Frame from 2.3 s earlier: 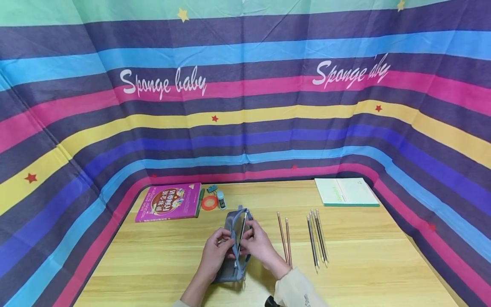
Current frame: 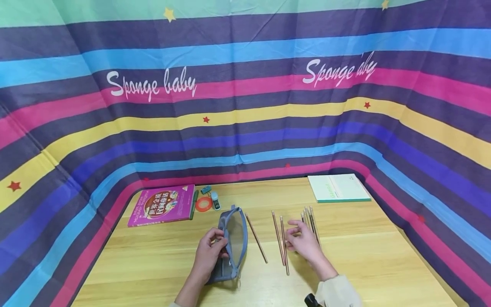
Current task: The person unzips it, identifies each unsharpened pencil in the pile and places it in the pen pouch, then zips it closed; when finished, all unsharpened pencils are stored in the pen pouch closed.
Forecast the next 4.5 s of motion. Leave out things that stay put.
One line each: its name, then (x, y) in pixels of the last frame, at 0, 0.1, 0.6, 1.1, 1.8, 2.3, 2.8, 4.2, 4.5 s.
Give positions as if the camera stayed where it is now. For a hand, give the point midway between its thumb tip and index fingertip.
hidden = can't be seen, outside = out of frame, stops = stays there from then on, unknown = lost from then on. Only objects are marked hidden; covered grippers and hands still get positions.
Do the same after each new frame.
red unsharpened pencil: (285, 246) (285, 246) (283, 245) (282, 243) (283, 245) (285, 244) (284, 242) (259, 231) (254, 235)
right hand: (287, 232) (286, 234) (283, 238) (283, 236) (284, 238) (285, 238) (285, 232) (261, 225) (256, 227)

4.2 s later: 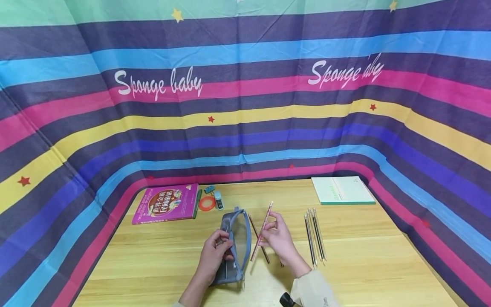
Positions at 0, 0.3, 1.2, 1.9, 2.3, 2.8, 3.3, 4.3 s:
red unsharpened pencil: (262, 231) (257, 235) (255, 236) (249, 237) (245, 237) (242, 238) (239, 241) hidden
right hand: (263, 226) (259, 227) (257, 229) (248, 237) (242, 241) (240, 243) (238, 242) (274, 226)

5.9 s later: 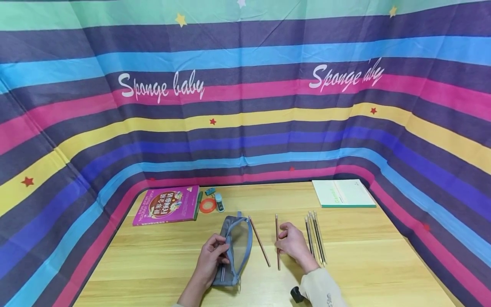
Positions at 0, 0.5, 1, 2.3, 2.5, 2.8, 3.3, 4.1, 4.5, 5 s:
red unsharpened pencil: (278, 242) (280, 243) (279, 243) (267, 238) (261, 238) (255, 240) (252, 239) (243, 243) stops
right hand: (277, 239) (279, 240) (278, 241) (267, 234) (262, 235) (257, 238) (254, 237) (240, 250) (238, 252) (239, 247)

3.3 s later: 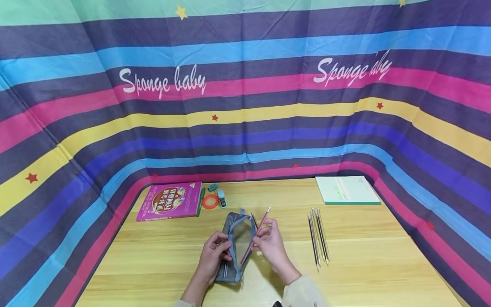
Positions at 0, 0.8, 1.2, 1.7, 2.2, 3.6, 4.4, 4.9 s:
red unsharpened pencil: (255, 236) (246, 240) (245, 240) (245, 239) (244, 243) hidden hidden hidden
red unsharpened pencil: (255, 222) (255, 222) (255, 222) (255, 222) (255, 222) (255, 222) (259, 240) (258, 242)
right hand: (256, 234) (242, 247) (240, 249) (241, 244) (243, 244) (263, 229) (258, 235) (258, 241)

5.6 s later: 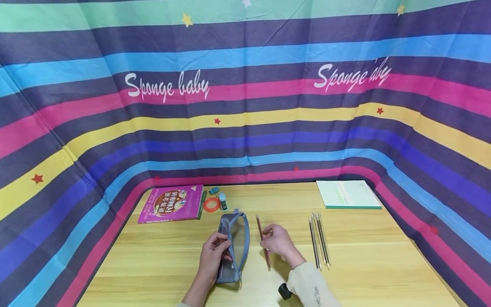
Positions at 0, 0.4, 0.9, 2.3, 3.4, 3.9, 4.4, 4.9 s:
red unsharpened pencil: (263, 243) (265, 242) (263, 241) (251, 236) (243, 240) (242, 240) stops
right hand: (260, 243) (263, 242) (262, 238) (250, 237) (239, 248) stops

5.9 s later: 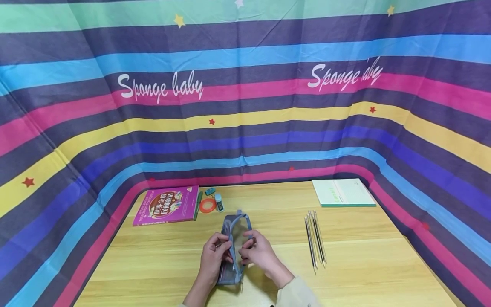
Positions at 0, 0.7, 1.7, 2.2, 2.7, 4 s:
gray mesh zipper pen pouch: (234, 248) (236, 249) (240, 248) (240, 247) (241, 246) (244, 235)
left hand: (229, 245) (229, 244) (239, 252) (234, 269) (235, 280) (228, 264)
right hand: (240, 247) (249, 243) (244, 248) (247, 246) (248, 244) (254, 239)

